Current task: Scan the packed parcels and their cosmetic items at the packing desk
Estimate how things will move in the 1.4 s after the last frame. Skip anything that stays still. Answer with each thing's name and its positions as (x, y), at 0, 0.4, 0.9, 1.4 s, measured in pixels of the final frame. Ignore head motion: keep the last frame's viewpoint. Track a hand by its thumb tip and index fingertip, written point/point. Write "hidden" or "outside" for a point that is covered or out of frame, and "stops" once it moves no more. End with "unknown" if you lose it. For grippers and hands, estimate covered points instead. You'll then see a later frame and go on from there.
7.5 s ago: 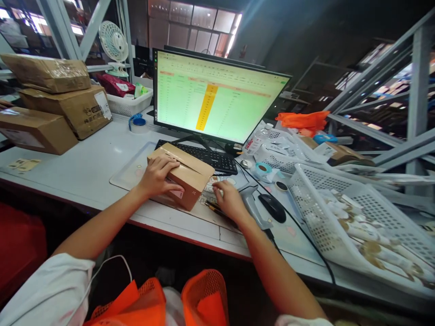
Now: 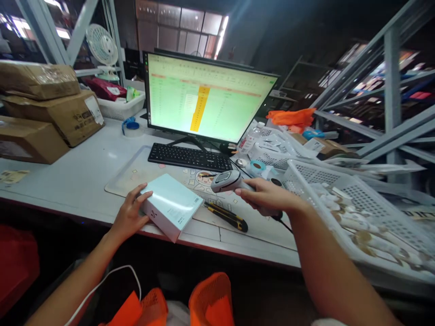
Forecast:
white beauty product box: (170, 206) (148, 179) (149, 178) (163, 178)
grey barcode scanner: (236, 184) (248, 193) (258, 197) (258, 197)
left hand: (149, 208)/(150, 192) (145, 195)/(135, 187) (147, 196)/(137, 186) (147, 200)/(132, 180)
right hand: (232, 189)/(239, 195) (242, 196)/(252, 188) (209, 169)/(209, 161) (181, 163)/(174, 166)

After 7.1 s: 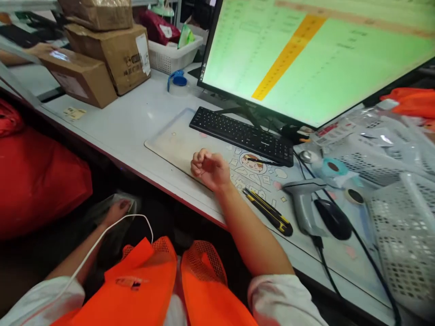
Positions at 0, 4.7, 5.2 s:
grey-green woven sack: (112, 226) hidden (121, 192)

